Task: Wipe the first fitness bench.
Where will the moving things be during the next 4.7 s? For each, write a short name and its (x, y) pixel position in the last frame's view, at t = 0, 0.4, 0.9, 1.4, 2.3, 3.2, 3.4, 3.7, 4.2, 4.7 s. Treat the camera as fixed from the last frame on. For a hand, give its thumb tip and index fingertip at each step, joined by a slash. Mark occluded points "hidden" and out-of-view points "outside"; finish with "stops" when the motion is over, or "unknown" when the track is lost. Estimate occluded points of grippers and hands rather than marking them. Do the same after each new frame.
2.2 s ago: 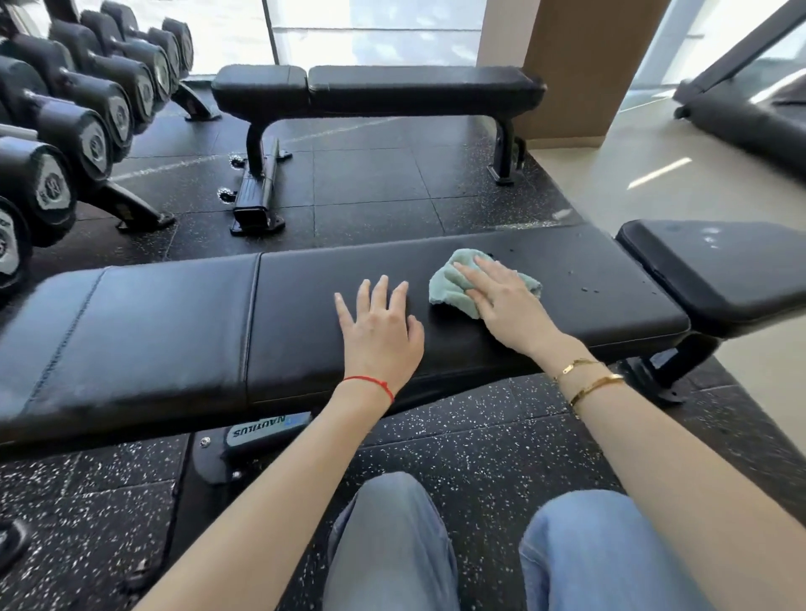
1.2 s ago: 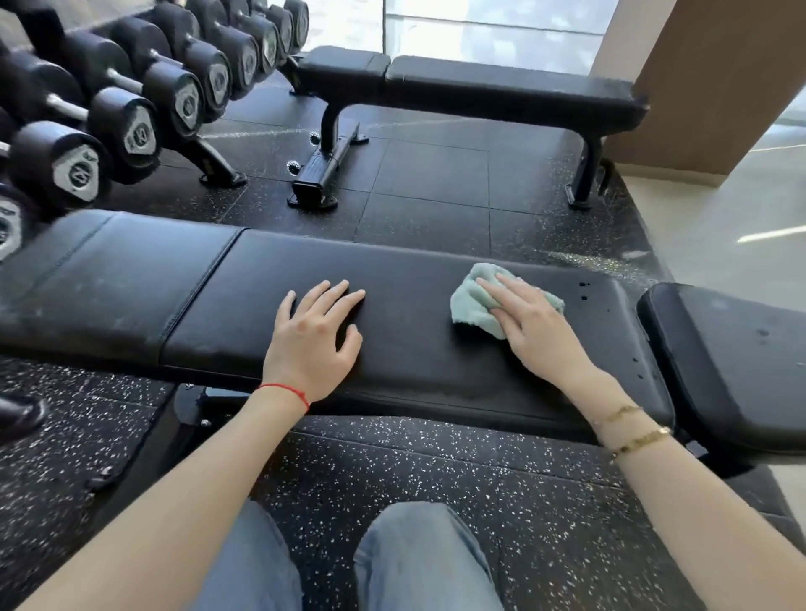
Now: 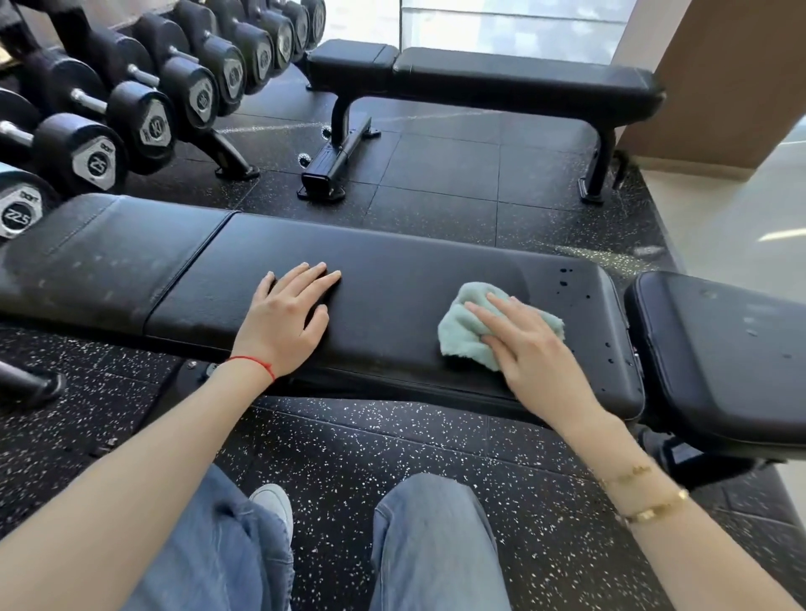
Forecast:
light green cleaning cloth: (491, 326) (436, 307) (559, 281) (536, 333) (575, 279) (528, 316) (552, 357) (559, 280) (557, 313) (482, 341)
left hand: (321, 306)/(335, 272) (321, 299)/(336, 272) (406, 308)/(403, 273) (425, 319)/(419, 281) (426, 321)/(418, 286) (427, 321)/(418, 285) (426, 321)/(417, 285) (426, 322)/(418, 284) (367, 298)/(358, 263) (362, 297)/(356, 266)
right hand: (488, 336)/(473, 302) (427, 316)/(411, 289) (549, 286)/(543, 261) (530, 343)/(514, 308) (577, 287)/(569, 258) (522, 327)/(507, 295) (552, 367)/(531, 331) (549, 284)/(542, 255) (552, 321)/(535, 287) (482, 353)/(458, 320)

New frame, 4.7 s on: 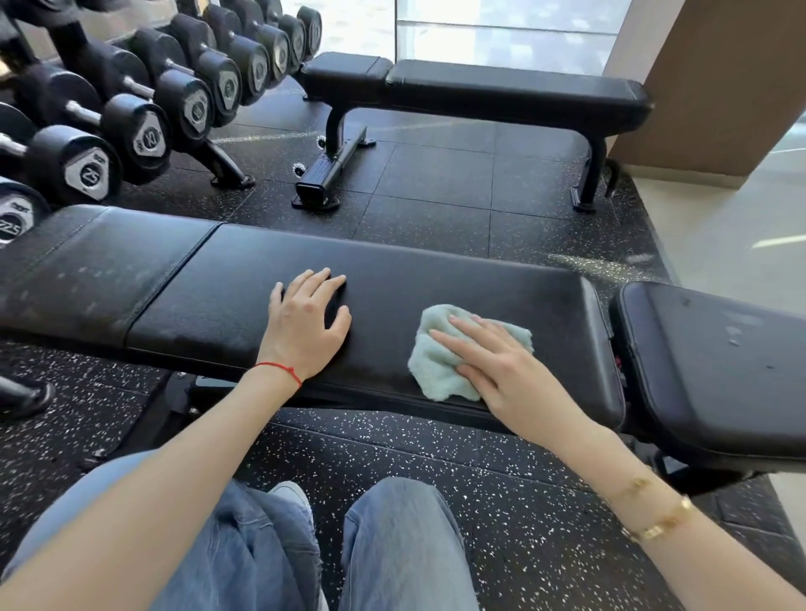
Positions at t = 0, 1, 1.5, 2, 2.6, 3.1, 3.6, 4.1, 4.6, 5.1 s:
light green cleaning cloth: (461, 352) (439, 283) (409, 315) (356, 324) (350, 332) (340, 325) (462, 309) (444, 321) (563, 305) (707, 344)
left hand: (343, 308)/(339, 277) (290, 302)/(292, 274) (257, 296)/(260, 267) (252, 296)/(258, 266) (249, 296)/(256, 267) (249, 297)/(256, 269) (249, 299)/(252, 273) (381, 321)/(382, 281) (544, 338)/(527, 293) (600, 352)/(581, 312)
right hand: (461, 363)/(436, 331) (427, 288)/(422, 260) (406, 322)/(394, 292) (352, 335)/(333, 307) (345, 343)/(325, 314) (328, 335)/(321, 308) (448, 316)/(445, 285) (439, 327)/(429, 294) (571, 317)/(553, 290) (705, 356)/(689, 321)

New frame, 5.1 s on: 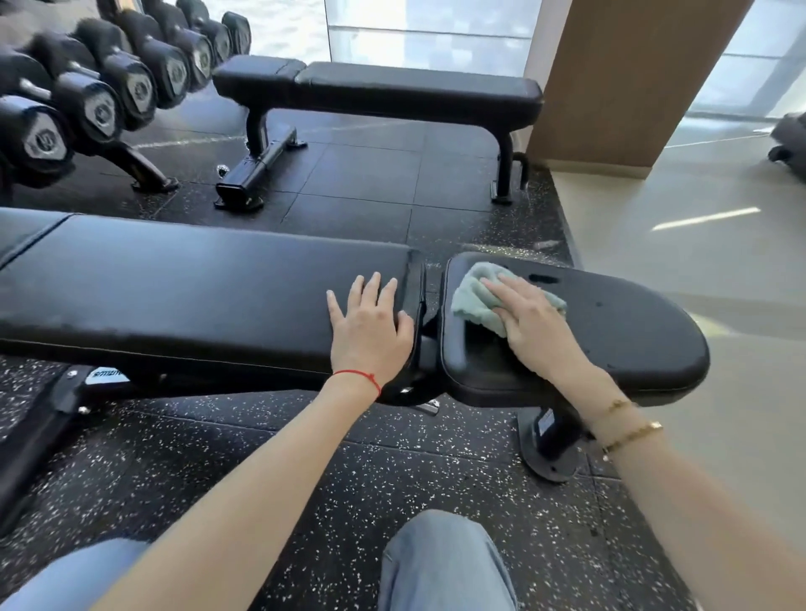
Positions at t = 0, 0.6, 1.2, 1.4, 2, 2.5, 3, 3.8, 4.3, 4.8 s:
light green cleaning cloth: (500, 297) (512, 289) (524, 303) (489, 290) (503, 280) (569, 278) (624, 320) (560, 296) (547, 276) (503, 289)
right hand: (497, 307)/(486, 278) (507, 295)/(497, 269) (523, 310)/(510, 279) (482, 297)/(472, 269) (493, 290)/(484, 263) (562, 279)/(555, 253) (618, 326)/(606, 293) (553, 305)/(542, 280) (536, 280)/(528, 255) (495, 291)/(486, 266)

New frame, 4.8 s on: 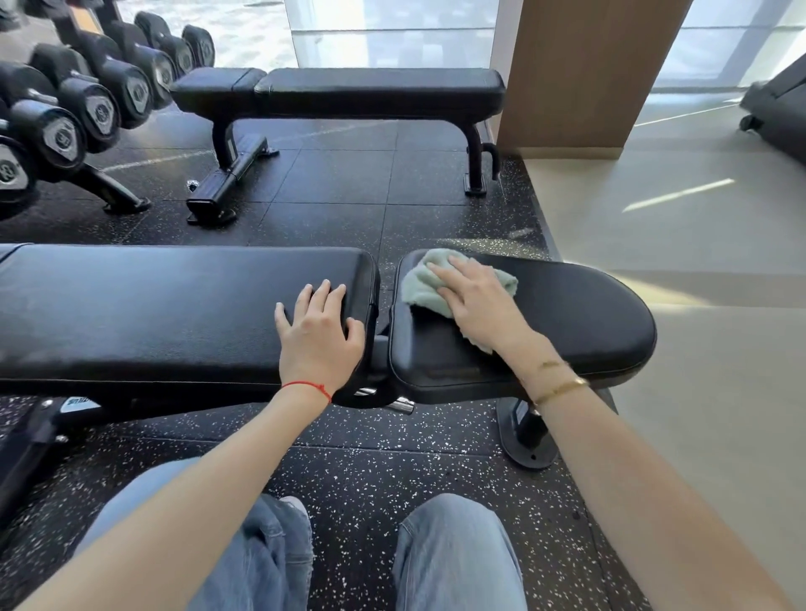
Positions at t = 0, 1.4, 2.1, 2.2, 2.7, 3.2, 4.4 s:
light green cleaning cloth: (450, 283) (437, 316) (543, 338) (576, 327) (449, 302) (432, 278) (524, 279)
right hand: (442, 286)/(432, 262) (433, 324)/(414, 300) (540, 347)/(523, 313) (571, 332)/(558, 299) (442, 314)/(427, 286) (418, 282)/(414, 260) (515, 283)/(512, 257)

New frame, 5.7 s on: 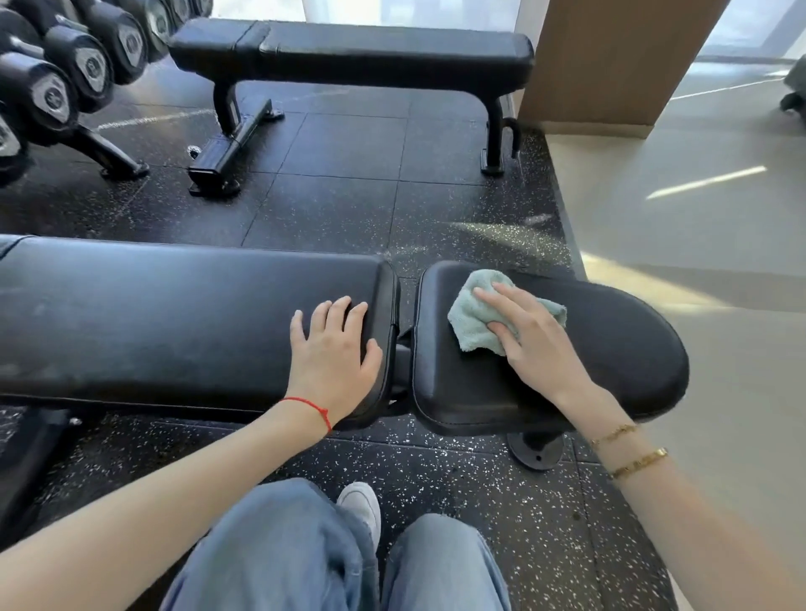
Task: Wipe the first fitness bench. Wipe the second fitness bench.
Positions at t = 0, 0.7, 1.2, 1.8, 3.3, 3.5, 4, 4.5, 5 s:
light green cleaning cloth: (497, 312) outside hidden hidden outside outside outside outside (491, 26)
left hand: (368, 341)/(358, 310) outside unknown
right hand: (495, 325)/(481, 293) outside unknown

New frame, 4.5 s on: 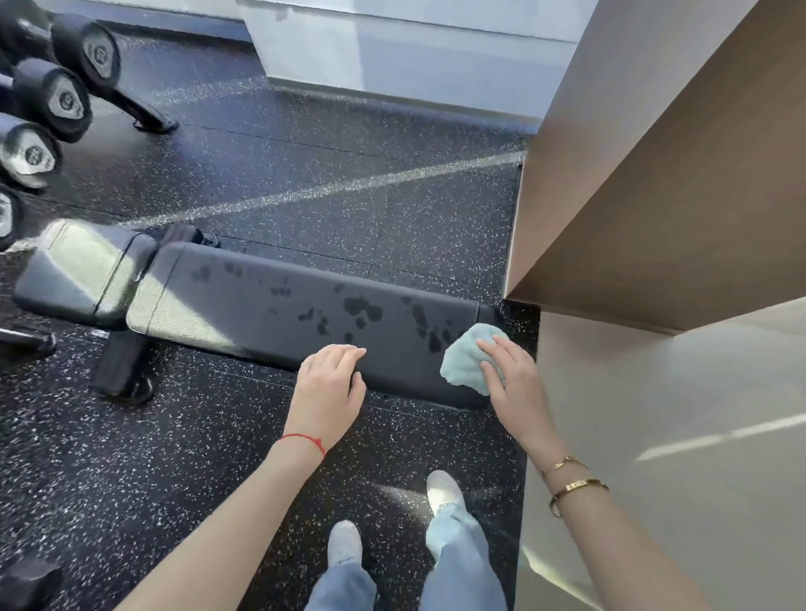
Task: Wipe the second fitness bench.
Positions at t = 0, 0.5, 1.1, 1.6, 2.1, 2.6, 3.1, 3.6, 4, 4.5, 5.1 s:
light green cleaning cloth: (476, 358) (437, 338) (418, 365) (428, 380) (434, 361) (453, 339) (424, 335) (397, 317) (373, 361) (351, 365) (360, 352)
left hand: (352, 378)/(360, 356) (370, 350)/(373, 331) (368, 344)/(367, 323) (368, 348)/(368, 326) (369, 348)/(369, 326) (368, 348)/(368, 326) (363, 345)/(368, 327) (308, 332)/(307, 312) stops
right hand: (486, 364)/(480, 345) (433, 345)/(429, 323) (414, 373)/(408, 352) (424, 386)/(419, 364) (429, 366)/(426, 344) (447, 342)/(446, 322) (416, 338)/(413, 318) (389, 316)/(386, 296) (372, 365)/(360, 351) (352, 370)/(337, 356) (362, 355)/(348, 341)

